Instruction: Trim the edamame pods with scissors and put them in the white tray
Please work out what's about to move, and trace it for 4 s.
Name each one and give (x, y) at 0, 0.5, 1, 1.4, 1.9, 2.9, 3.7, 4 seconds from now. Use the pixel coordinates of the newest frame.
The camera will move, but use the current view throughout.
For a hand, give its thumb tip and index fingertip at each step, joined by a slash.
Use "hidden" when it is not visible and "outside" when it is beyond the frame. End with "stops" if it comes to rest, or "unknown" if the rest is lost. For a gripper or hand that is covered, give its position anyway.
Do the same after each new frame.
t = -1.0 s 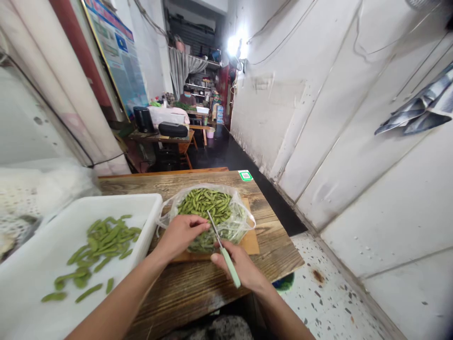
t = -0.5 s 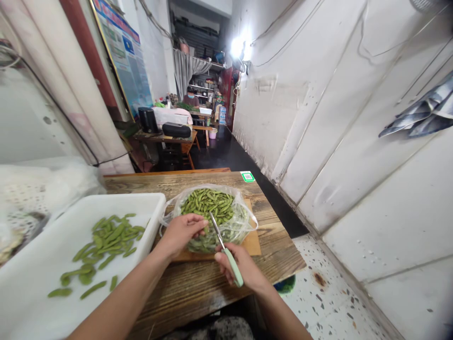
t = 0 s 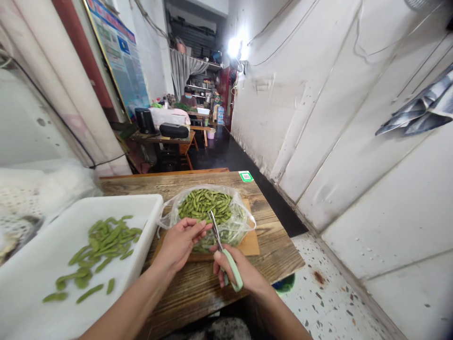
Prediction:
green edamame pod: (206, 225) (199, 232) hidden hidden hidden hidden hidden hidden
green edamame pod: hidden hidden hidden (196, 222) (202, 228) (205, 219) (193, 228) hidden
left hand: (208, 223)/(201, 223) (204, 224)/(194, 227) (188, 218)/(189, 220) (200, 221)/(200, 223) (208, 228)/(209, 228) (204, 219)/(200, 222) (191, 220)/(187, 224) (153, 211)/(150, 204)

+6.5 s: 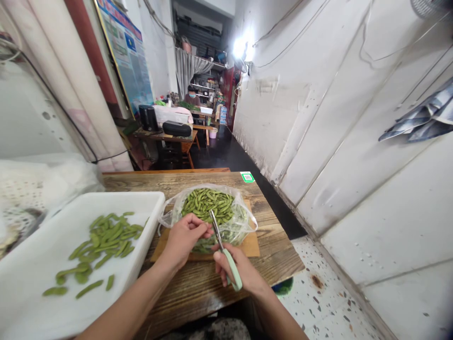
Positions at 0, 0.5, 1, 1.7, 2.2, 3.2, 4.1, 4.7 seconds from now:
green edamame pod: (207, 228) (155, 211) hidden hidden hidden hidden hidden hidden
left hand: (212, 223)/(204, 225) (163, 213)/(160, 211) (193, 213)/(198, 214) (206, 222)/(208, 218) (203, 220)/(204, 215) (211, 222)/(203, 222) (139, 214)/(138, 206) (207, 216)/(202, 219)
right hand: (214, 253)/(211, 252) (219, 248)/(216, 251) (220, 251)/(218, 253) (217, 249)/(215, 249) (218, 246)/(214, 266) (213, 252)/(207, 255) (220, 245)/(215, 250) (222, 247)/(218, 252)

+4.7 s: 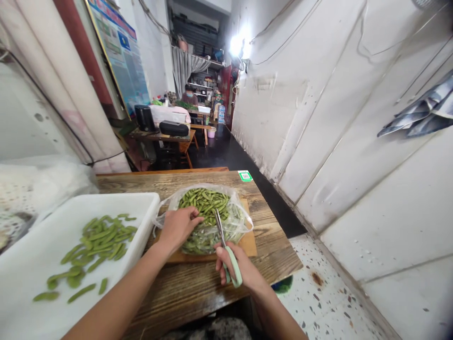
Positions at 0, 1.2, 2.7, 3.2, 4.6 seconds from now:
green edamame pod: (197, 218) (186, 207) hidden hidden hidden
left hand: (203, 217)/(198, 220) (193, 203)/(188, 207) (195, 231)/(202, 222) (192, 263)/(206, 254) (202, 235)/(197, 223)

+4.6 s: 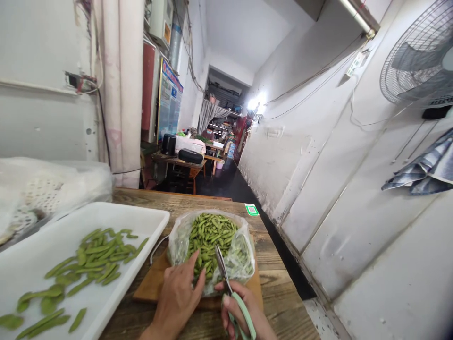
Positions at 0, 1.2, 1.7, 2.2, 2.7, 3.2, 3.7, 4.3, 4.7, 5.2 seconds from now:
scissors with pale green handles: (231, 293) (231, 262) (231, 264) (233, 264) (231, 268) (231, 268) (232, 268) (231, 271) (230, 271) (234, 269)
green edamame pod: hidden (205, 249) (210, 253) (202, 242) (213, 251) (214, 256) (195, 245) hidden hidden hidden
left hand: (203, 269)/(201, 253) (212, 246)/(209, 249) (219, 250)/(214, 258) (210, 237)/(206, 236) (217, 247)/(208, 245) (219, 252)/(210, 250) (201, 235)/(193, 241) (212, 252)/(206, 250) (213, 250)/(211, 251) (211, 244)/(209, 245)
right hand: (223, 298)/(216, 289) (223, 277)/(230, 266) (222, 280)/(229, 277) (222, 272)/(225, 275) (219, 277)/(228, 287) (218, 277)/(231, 289) (222, 276)/(227, 282) (220, 280)/(228, 284) (219, 282)/(232, 290) (222, 274)/(233, 290)

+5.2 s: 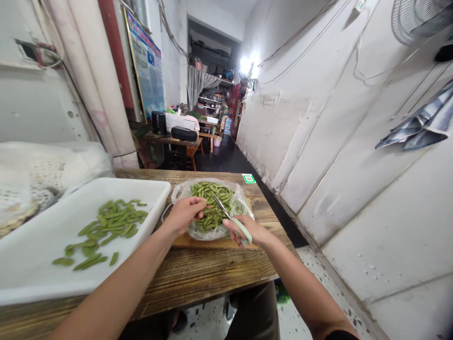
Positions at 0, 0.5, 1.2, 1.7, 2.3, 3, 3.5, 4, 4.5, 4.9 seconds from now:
green edamame pod: hidden hidden hidden (206, 209) (210, 213) (212, 207) (151, 199) hidden hidden hidden
left hand: (210, 203)/(208, 204) (216, 207)/(213, 211) (205, 217)/(204, 223) (210, 209)/(210, 210) (214, 213)/(214, 214) (212, 206)/(208, 205) (162, 201)/(160, 193) (198, 223)/(196, 227) (205, 214)/(206, 216) (208, 209)/(211, 212)
right hand: (221, 222)/(232, 234) (218, 226)/(231, 236) (220, 226)/(227, 232) (220, 228)/(223, 231) (217, 231)/(226, 236) (219, 224)/(229, 237) (224, 221)/(236, 231) (219, 232)/(224, 236) stops

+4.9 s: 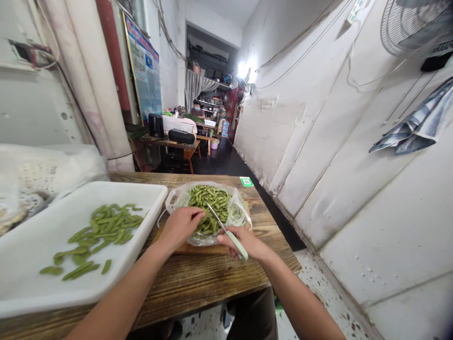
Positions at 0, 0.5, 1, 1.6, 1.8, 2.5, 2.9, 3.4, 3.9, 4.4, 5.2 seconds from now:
green edamame pod: hidden hidden hidden hidden hidden (197, 219) (200, 214) (204, 215) (207, 212) (208, 219) hidden
left hand: (206, 214)/(209, 216) (210, 215)/(208, 222) (206, 211)/(206, 211) (207, 213)/(208, 217) (207, 214)/(208, 221) (200, 220)/(200, 222) (207, 212)/(208, 215) (212, 212)/(210, 221) (208, 213)/(205, 213) (212, 217)/(208, 217) (194, 219)/(197, 222)
right hand: (216, 238)/(218, 241) (212, 241)/(220, 245) (216, 245)/(221, 240) (215, 245)/(220, 241) (214, 244)/(221, 245) (219, 241)/(227, 242) (220, 237)/(226, 242) (217, 236)/(225, 244) (218, 237)/(227, 246) (219, 240)/(222, 244) (216, 242)/(222, 244)

